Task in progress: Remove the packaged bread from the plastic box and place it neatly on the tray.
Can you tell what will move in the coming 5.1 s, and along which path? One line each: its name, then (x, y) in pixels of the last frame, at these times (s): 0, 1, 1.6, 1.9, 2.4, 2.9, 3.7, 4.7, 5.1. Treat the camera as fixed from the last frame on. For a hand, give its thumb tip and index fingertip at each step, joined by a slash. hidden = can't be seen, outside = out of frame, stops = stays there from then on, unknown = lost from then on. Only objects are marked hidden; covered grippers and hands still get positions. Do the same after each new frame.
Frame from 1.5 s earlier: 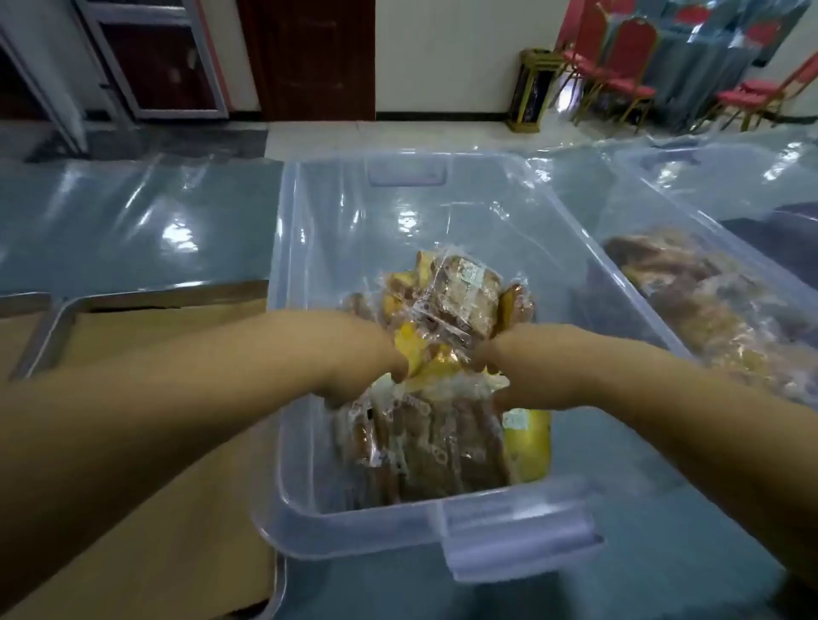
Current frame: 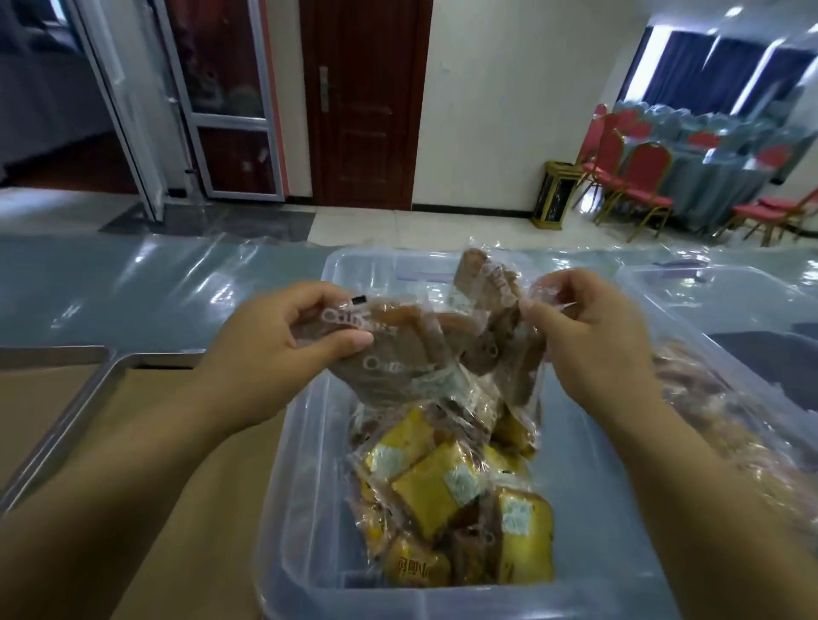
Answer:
wrapped brown bread slices: (390, 348) outside (172, 391) (220, 386) (231, 377) (206, 370) hidden (266, 363) (266, 363)
wrapped brown bread slices: (505, 326) (123, 432) (249, 397) (272, 408) (268, 382) (246, 376) hidden hidden hidden
wrapped brown bread slices with label: (469, 388) (469, 388) (469, 388) (469, 388) (469, 388) (469, 388) hidden (480, 362) (477, 358)
left hand: (379, 333)/(366, 313) (1, 401)/(6, 411) (204, 342)/(183, 339) (221, 383)/(228, 370) (232, 397)/(237, 369) (206, 408)/(214, 383) (159, 413)/(202, 394) (471, 383)/(457, 370) (460, 372)/(470, 335)
right hand: (523, 294)/(528, 293) (153, 377)/(164, 389) (261, 352)/(277, 348) (279, 388)/(311, 361) (281, 388)/(292, 370) (260, 382)/(272, 372) (325, 398)/(346, 362) (506, 372)/(505, 358) (486, 372)/(484, 340)

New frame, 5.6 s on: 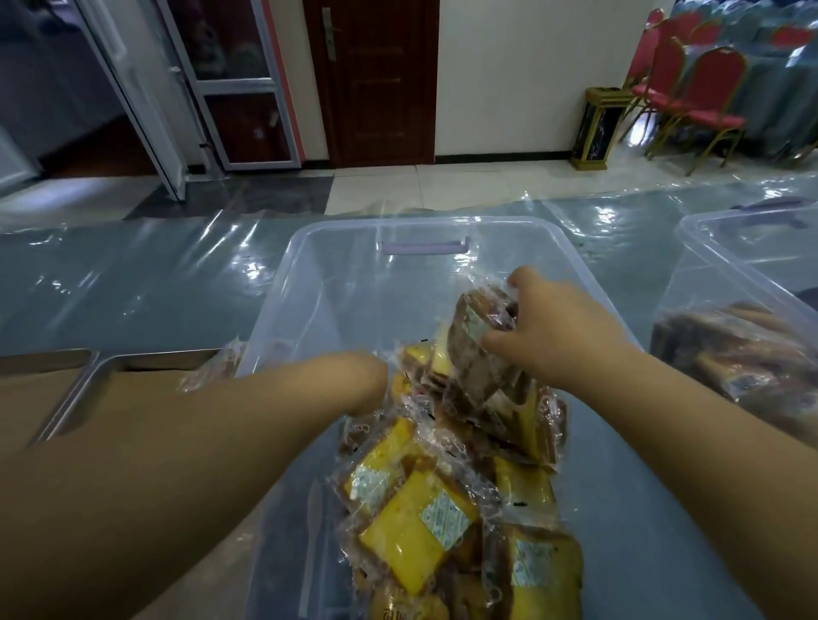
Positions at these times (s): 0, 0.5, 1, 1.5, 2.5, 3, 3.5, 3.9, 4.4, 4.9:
wrapped brown bread slices with label: (486, 348) (489, 353) (519, 327) (532, 321) (450, 255) outside (115, 439) (157, 400) (143, 400) (170, 383)
wrapped brown bread slices: (360, 428) (378, 383) (397, 331) (476, 404) (245, 274) outside outside (90, 384) (103, 391) (121, 378)
left hand: (366, 389)/(371, 377) (374, 399)/(383, 366) (380, 323)/(379, 280) (469, 386)/(454, 385) (267, 264)/(221, 216) outside outside (93, 390)/(87, 380) (99, 427)/(123, 391) (135, 422)/(137, 374)
right hand: (482, 327)/(505, 285) (491, 338)/(514, 301) (525, 302)/(556, 251) (541, 295)/(575, 252) (447, 235)/(524, 119) outside (109, 388)/(118, 377) (144, 362)/(175, 353) (117, 443)/(145, 376) (181, 406)/(173, 364)

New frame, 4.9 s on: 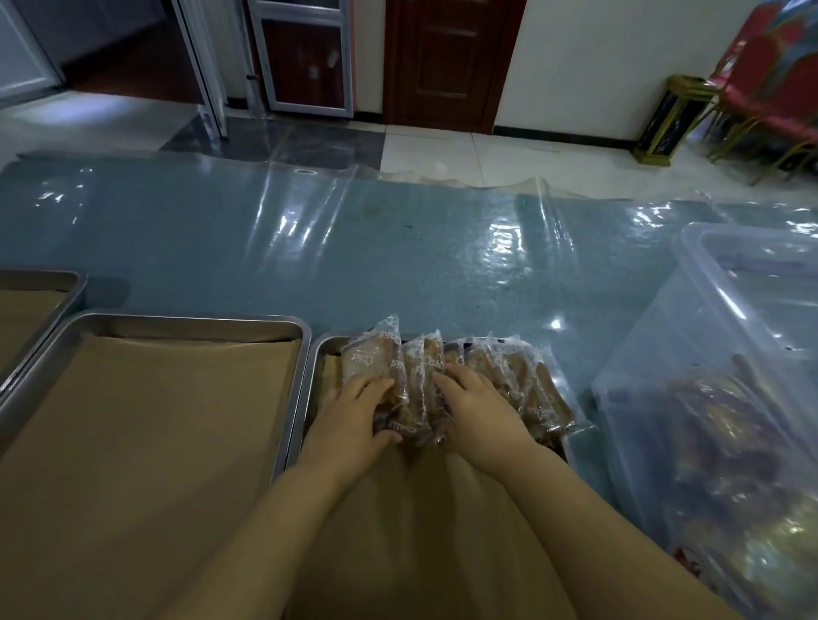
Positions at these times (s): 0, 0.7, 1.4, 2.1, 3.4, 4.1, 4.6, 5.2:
left hand: (401, 427)/(390, 369) (547, 611)/(533, 548) outside outside outside outside outside outside
right hand: (451, 414)/(433, 362) (639, 590)/(622, 493) outside outside outside outside outside outside

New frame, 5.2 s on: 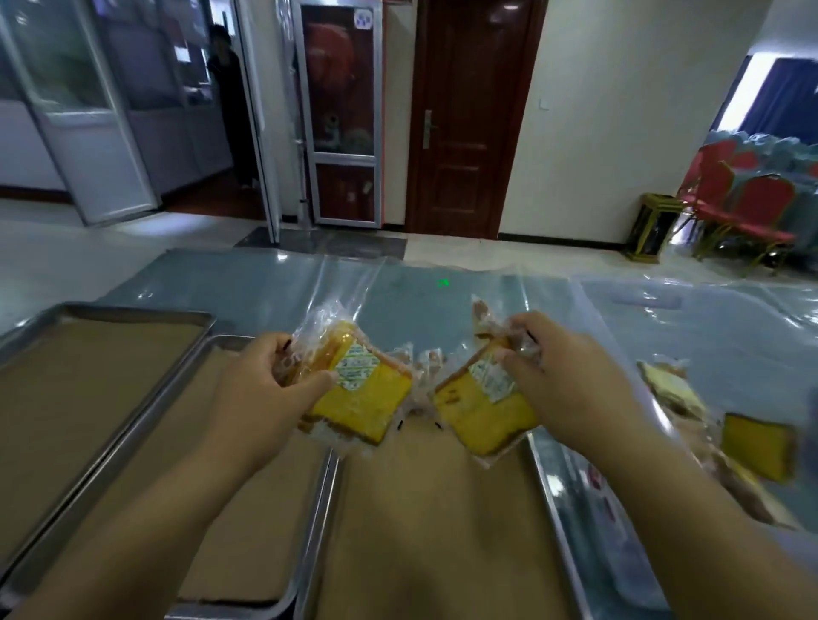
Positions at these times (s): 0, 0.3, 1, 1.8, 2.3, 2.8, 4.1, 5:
wrapped yellow bread slices: (358, 384) (287, 415) (282, 354) (297, 388) (311, 363) (293, 366) stops
wrapped yellow bread slices: (486, 407) (386, 424) (302, 354) (325, 384) (339, 358) stops
wrapped yellow bread slices: (792, 502) (792, 502) (792, 502) (792, 502) (792, 502) (792, 502) (792, 502) (810, 493)
left hand: (335, 374)/(315, 357) (272, 406)/(256, 393) (286, 354)/(272, 345) (284, 406)/(291, 378) (301, 385)/(303, 355) (295, 385)/(297, 367) (758, 392)/(739, 377) (678, 375)/(644, 366)
right hand: (499, 344)/(500, 328) (397, 374)/(406, 371) (303, 341)/(306, 323) (313, 399)/(334, 363) (323, 372)/(349, 351) (363, 380)/(369, 368) (782, 430)/(776, 415) (768, 441)/(749, 434)

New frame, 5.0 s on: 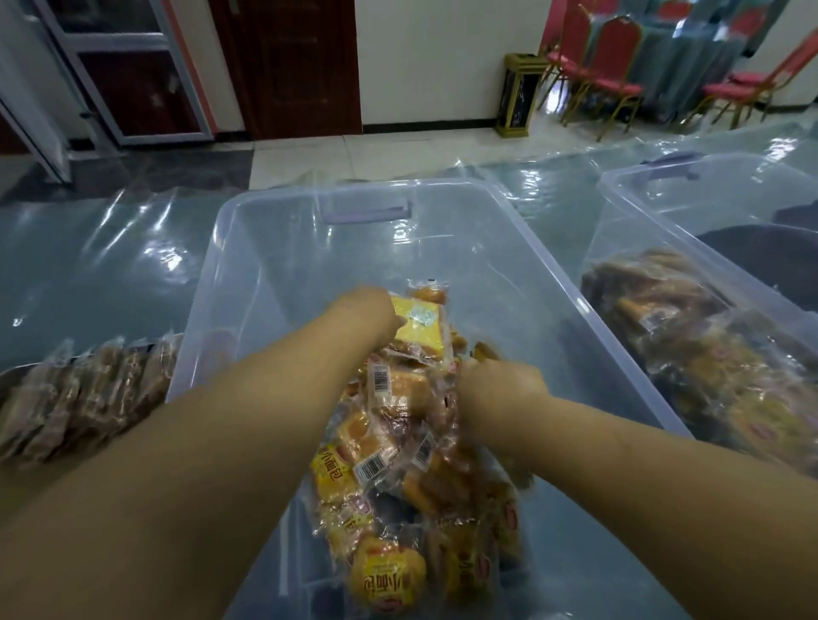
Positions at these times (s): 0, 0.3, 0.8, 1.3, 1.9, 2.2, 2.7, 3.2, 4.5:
wrapped yellow bread slices: (417, 325) (417, 324) (420, 319) (353, 261) hidden hidden outside outside outside
wrapped yellow bread slices: (509, 454) (502, 442) (498, 446) (462, 334) hidden hidden outside outside outside
left hand: (403, 316)/(378, 306) (405, 327)/(359, 318) (407, 328)/(381, 317) (341, 253)/(313, 214) unknown
right hand: (478, 392)/(467, 383) (483, 378)/(485, 371) (493, 391)/(483, 377) (491, 293)/(490, 293) outside unknown

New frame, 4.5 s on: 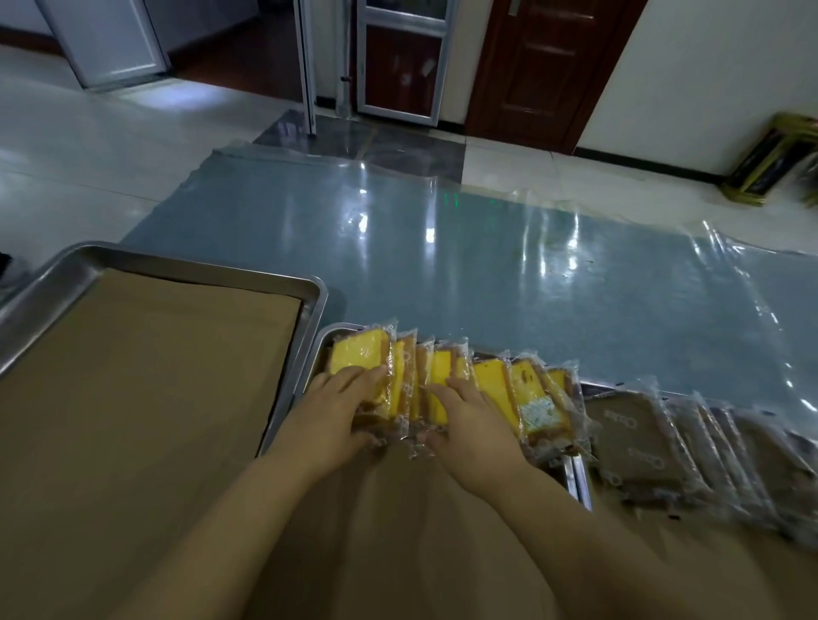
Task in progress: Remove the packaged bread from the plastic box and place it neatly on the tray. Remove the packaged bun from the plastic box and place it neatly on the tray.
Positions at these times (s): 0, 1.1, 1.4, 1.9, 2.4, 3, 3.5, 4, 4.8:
wrapped yellow bread slices: (441, 384) (419, 382) stops
left hand: (380, 431)/(385, 359) outside unknown

